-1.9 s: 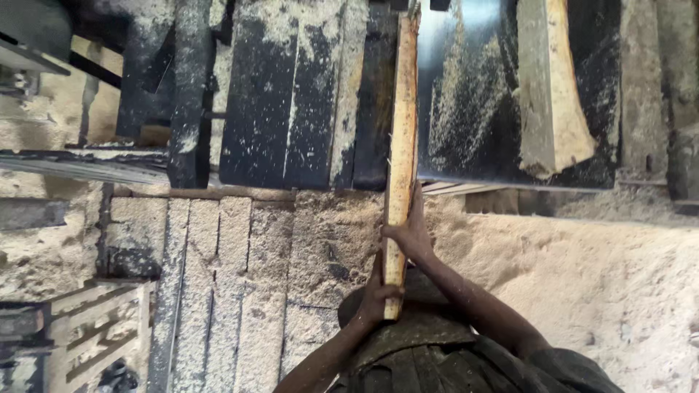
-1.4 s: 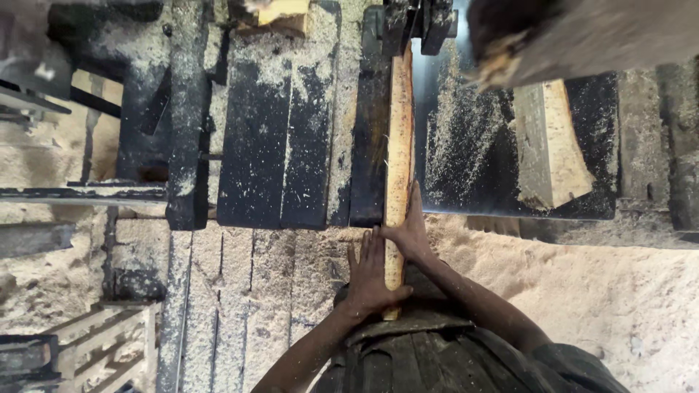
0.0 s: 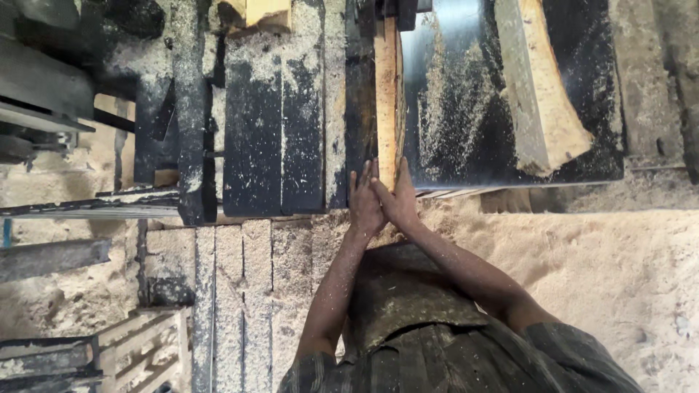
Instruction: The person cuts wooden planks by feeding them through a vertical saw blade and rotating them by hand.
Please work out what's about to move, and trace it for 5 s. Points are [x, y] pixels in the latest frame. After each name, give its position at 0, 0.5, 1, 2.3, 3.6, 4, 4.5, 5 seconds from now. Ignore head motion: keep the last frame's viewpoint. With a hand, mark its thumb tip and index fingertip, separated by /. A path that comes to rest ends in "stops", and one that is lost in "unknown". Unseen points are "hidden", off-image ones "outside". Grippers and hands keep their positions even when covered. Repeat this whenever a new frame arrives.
narrow plank with bark on one side: [388, 95] [388, 59] [543, 68] stops
pale plank with a flared end: [537, 82] [537, 82] [516, 76] [357, 190] [360, 76] [367, 69] [369, 100] [378, 27]
left hand: [397, 191]/[385, 164] [393, 140]/[381, 111] [408, 179]/[368, 139] [380, 323]/[370, 280] [386, 206]/[360, 171] [386, 179]/[361, 147] [389, 233]/[371, 192] [393, 193]/[373, 156]
right hand: [373, 178]/[408, 155] [374, 124]/[404, 101] [493, 90]/[528, 68] [357, 284]/[397, 228] [357, 179]/[397, 131] [364, 155]/[399, 106] [388, 196]/[397, 172] [403, 160]/[405, 144]

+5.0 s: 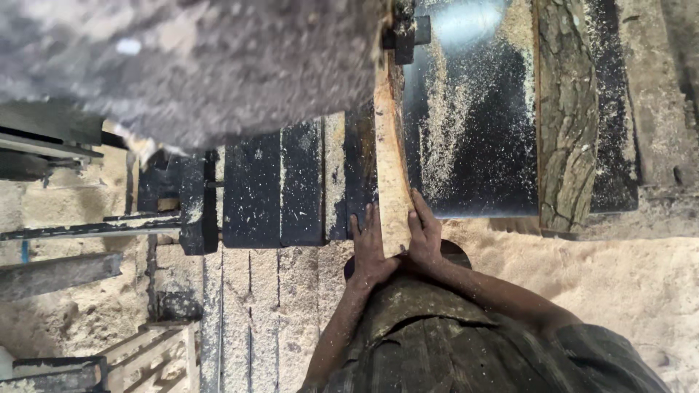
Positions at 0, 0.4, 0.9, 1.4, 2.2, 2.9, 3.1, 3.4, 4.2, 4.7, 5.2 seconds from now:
narrow plank with bark on one side: [567, 109] [567, 109] [567, 109] [501, 172] [466, 275] [375, 194] [376, 159] [388, 117] [390, 121] hidden hidden
pale plank with a flared end: [391, 136] [395, 102] [414, 102] [497, 143] [497, 143] [497, 143] [497, 143] [497, 143] [497, 143] [523, 188] [418, 298]
left hand: [403, 245]/[382, 208] [404, 206]/[377, 168] [404, 166]/[382, 127] [402, 192]/[381, 160] [444, 334]/[424, 312] [382, 296]/[376, 284] [381, 259]/[373, 250] [387, 210]/[385, 205] [387, 204]/[390, 207] [384, 261]/[390, 263] [436, 338]/[421, 299]
right hand: [413, 213]/[415, 194] [414, 171]/[414, 154] [414, 133]/[426, 114] [488, 231]/[529, 188] [476, 310]/[495, 294] [389, 235]/[403, 215] [388, 196]/[404, 183] [398, 144]/[414, 130] [387, 173]/[402, 146] [508, 120]/[536, 89] [421, 309]/[448, 275]

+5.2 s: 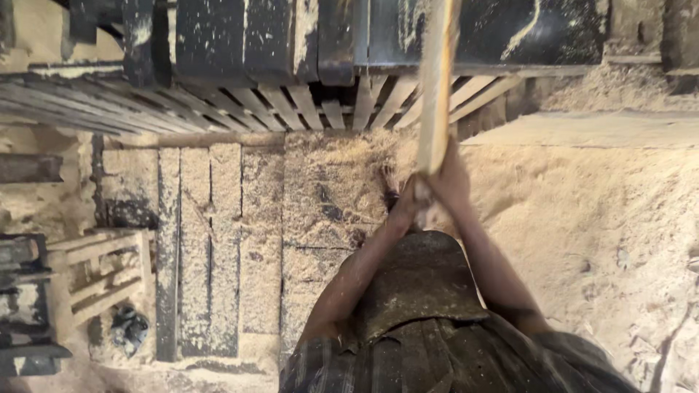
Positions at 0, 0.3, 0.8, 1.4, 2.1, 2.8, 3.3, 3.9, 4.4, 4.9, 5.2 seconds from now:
pale plank with a flared end: [437, 87] [382, 139] [349, 77] [355, 5] outside outside outside outside outside outside hidden
straight yellow plank: hidden hidden hidden hidden hidden outside outside outside outside outside [527, 62]
left hand: [432, 197]/[416, 171] [401, 275]/[386, 232] [372, 234]/[365, 201] [367, 209]/[364, 176] [364, 122]/[360, 101] [360, 127]/[350, 109] [367, 102]/[357, 78] [353, 64]/[333, 53] [360, 72]/[338, 62] [374, 61]/[352, 44] [432, 144]/[436, 123]
right hand: [419, 167]/[451, 132] [367, 230]/[402, 174] [349, 158]/[378, 94] [345, 125]/[380, 70] [345, 41]/outside [354, 109]/[380, 76] [360, 73]/[390, 45] outside outside [546, 32]/outside [443, 175]/[484, 136]

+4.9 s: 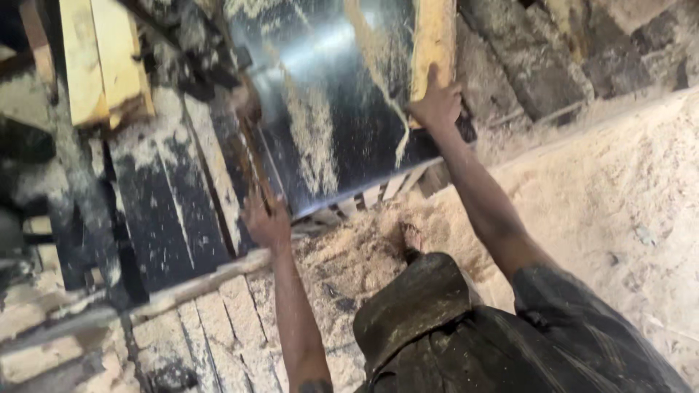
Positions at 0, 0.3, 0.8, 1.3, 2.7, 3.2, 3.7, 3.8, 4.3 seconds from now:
straight yellow plank: [435, 49] [364, 188] [306, 327] [254, 309] [208, 163] [209, 170] [199, 154] [202, 160] [198, 122]
left hand: [280, 195]/[256, 190] [361, 235]/[356, 216] [361, 392]/[360, 361] [318, 360]/[323, 338] [260, 222]/[238, 205] [265, 239]/[242, 215] [279, 256]/[258, 237] [273, 244]/[252, 228] [242, 224]/[227, 209]
right hand: [408, 109]/[440, 64] [378, 264]/[394, 219] [357, 367]/[371, 318] [307, 346]/[325, 295] [264, 205]/[278, 175] [263, 201]/[275, 172] [281, 225]/[286, 200] [278, 216]/[279, 193] [243, 196]/[252, 160]

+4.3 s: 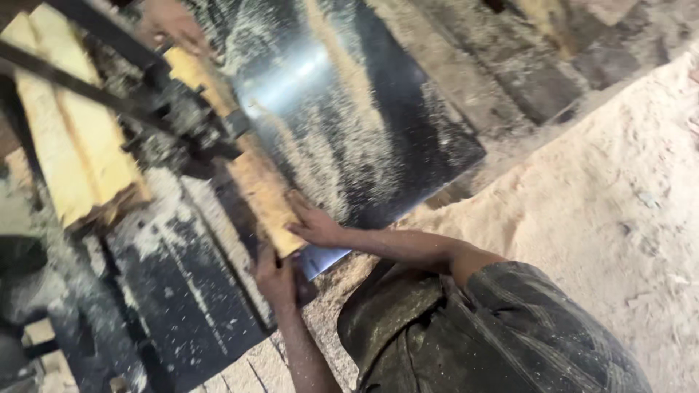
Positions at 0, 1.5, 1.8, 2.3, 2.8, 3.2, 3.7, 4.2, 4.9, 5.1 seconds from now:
straight yellow plank: [240, 158] [340, 71] stops
curved orange and white plank: hidden [497, 4] [450, 55] [368, 320] outside [232, 313] [203, 218] [172, 173] [170, 179] [155, 168]
left hand: [291, 249]/[274, 238] [291, 242]/[262, 238] [295, 234]/[269, 228] [408, 316]/[398, 299] outside/[365, 364] outside/[341, 351] [352, 352]/[315, 310] [332, 298]/[294, 262] [331, 290]/[297, 276] [323, 286]/[294, 269]
right hand: [289, 220]/[291, 185] outside [429, 98]/[450, 51] [418, 320]/[425, 275] [380, 364]/[384, 314] [349, 338]/[359, 291] [334, 297]/[339, 256] [310, 249]/[312, 210] [320, 265]/[321, 230] [317, 256]/[314, 225]

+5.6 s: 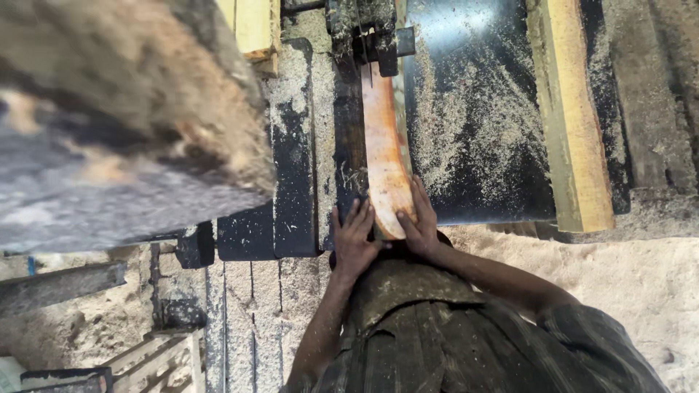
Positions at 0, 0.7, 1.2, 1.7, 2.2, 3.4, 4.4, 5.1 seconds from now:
straight yellow plank: [568, 109] [568, 109] [462, 236] [376, 312] [366, 256] [357, 177] [354, 155] [356, 153]
curved orange and white plank: [382, 126] [437, 196] stops
left hand: [394, 244]/[371, 207] [387, 231]/[351, 198] [441, 298]/[426, 268] outside/[389, 364] [383, 385]/[383, 351] [396, 251]/[357, 200] [380, 256]/[353, 219] [374, 156]/[365, 136]
right hand: [401, 212]/[414, 181] [479, 144]/[535, 99] [436, 237]/[481, 201] [368, 363]/[402, 307] [360, 342]/[395, 283] [364, 209]/[397, 172] [378, 241]/[394, 215] [377, 143]/[381, 129]

